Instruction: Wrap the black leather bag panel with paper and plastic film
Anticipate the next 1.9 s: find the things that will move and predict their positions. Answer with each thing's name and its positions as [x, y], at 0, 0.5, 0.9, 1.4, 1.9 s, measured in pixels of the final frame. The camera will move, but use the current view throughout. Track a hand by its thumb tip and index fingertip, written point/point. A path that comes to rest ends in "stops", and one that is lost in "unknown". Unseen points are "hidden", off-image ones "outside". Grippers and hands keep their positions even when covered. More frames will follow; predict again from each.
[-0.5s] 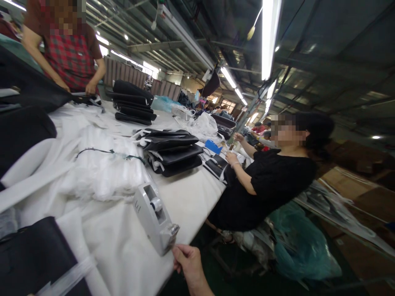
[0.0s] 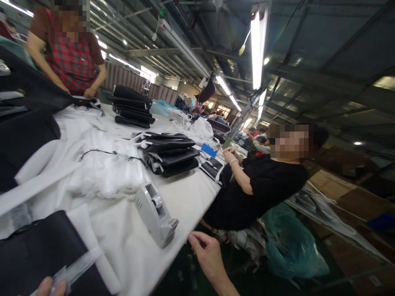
piece of clear tape: [188, 237] [149, 240] [28, 288] [56, 267] [60, 263]
right hand: [189, 234]/[186, 239] [149, 243]/[147, 246] outside [53, 267]/[73, 265] [49, 272]/[75, 258]

